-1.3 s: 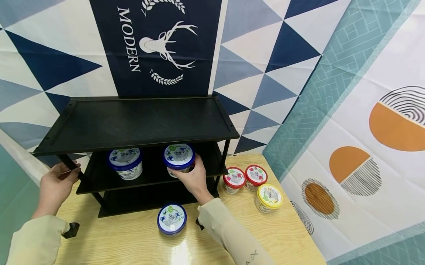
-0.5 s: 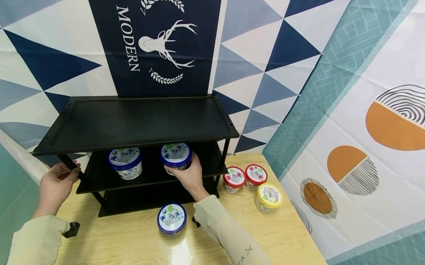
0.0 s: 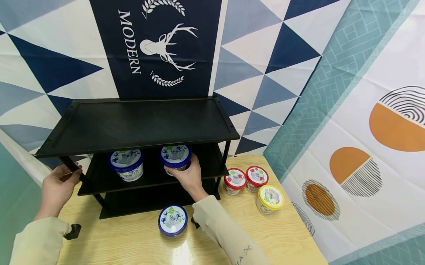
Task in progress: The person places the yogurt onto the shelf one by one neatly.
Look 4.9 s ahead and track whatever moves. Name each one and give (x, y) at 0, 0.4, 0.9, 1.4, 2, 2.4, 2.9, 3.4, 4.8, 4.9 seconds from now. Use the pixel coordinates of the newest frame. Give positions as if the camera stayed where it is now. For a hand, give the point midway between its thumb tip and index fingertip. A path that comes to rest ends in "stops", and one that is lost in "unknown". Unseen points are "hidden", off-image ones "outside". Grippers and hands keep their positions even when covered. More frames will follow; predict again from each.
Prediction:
yogurt tub with blue lid: (175, 159) (174, 159) (172, 159) (168, 159) (166, 158) (165, 159) stops
right hand: (184, 157) (183, 157) (181, 158) (177, 158) (175, 158) (173, 158) (172, 158) (172, 157) (179, 163) (180, 164)

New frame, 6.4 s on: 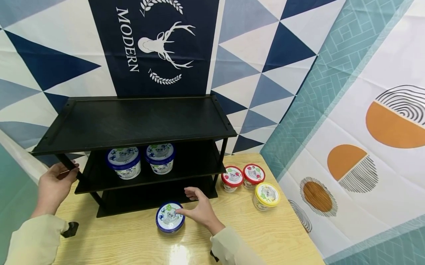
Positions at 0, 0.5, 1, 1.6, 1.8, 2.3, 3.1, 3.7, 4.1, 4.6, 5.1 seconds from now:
yogurt tub with blue lid: (170, 218) (170, 218) (170, 218) (171, 218) (170, 218) (171, 218) (171, 218) (172, 217) (173, 213) (178, 205) (185, 197)
right hand: (187, 199) (187, 210) (186, 217) (181, 220) (180, 220) (178, 220) (178, 220) (179, 220) (182, 215) (187, 207) (195, 198)

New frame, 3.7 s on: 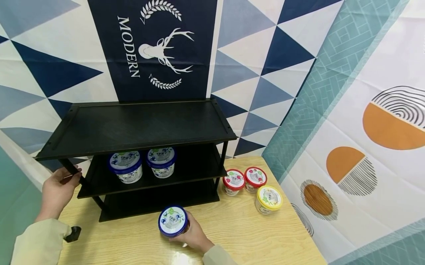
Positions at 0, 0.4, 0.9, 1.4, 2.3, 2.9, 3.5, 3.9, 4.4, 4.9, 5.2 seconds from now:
yogurt tub with blue lid: (173, 222) (174, 217) (179, 209) (187, 200) (193, 183) (198, 172) (198, 166) (197, 162) (196, 160) stops
right hand: (181, 224) (183, 220) (188, 210) (196, 201) (202, 185) (207, 173) (206, 166) (205, 163) (205, 160) (203, 159) (202, 158)

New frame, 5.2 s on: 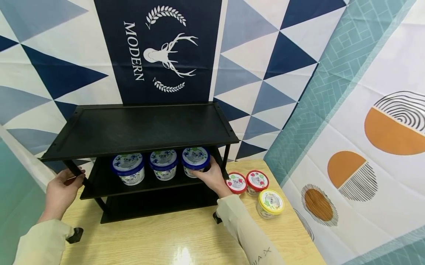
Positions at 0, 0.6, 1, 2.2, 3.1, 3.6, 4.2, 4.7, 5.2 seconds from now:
right hand: (204, 161) (204, 161) (204, 161) (203, 161) (215, 162) (219, 166) (231, 171) (241, 178) (253, 193)

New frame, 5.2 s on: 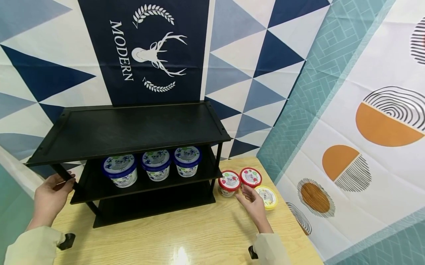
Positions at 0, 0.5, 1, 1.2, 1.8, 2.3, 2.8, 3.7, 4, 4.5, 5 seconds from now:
yogurt tub with yellow lid: (267, 198) (267, 198) (267, 198) (267, 198) (263, 200) (263, 199) (264, 199) (264, 198) (264, 198) (266, 191) (269, 182)
right hand: (247, 190) (256, 205) (264, 211) (268, 211) (274, 208) (272, 205) (271, 203) (271, 201) (271, 201) (273, 193) (274, 184)

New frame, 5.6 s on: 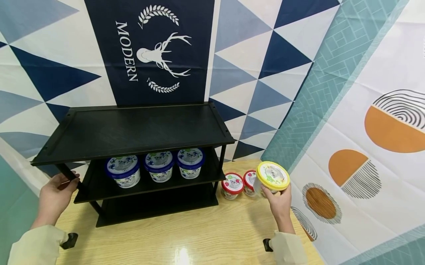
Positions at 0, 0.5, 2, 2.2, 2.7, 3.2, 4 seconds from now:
yogurt tub with yellow lid: (272, 179) (265, 174) (249, 156) (247, 154) (242, 149) (231, 145) (213, 136)
right hand: (278, 180) (271, 176) (254, 157) (253, 155) (248, 150) (237, 145) (219, 135)

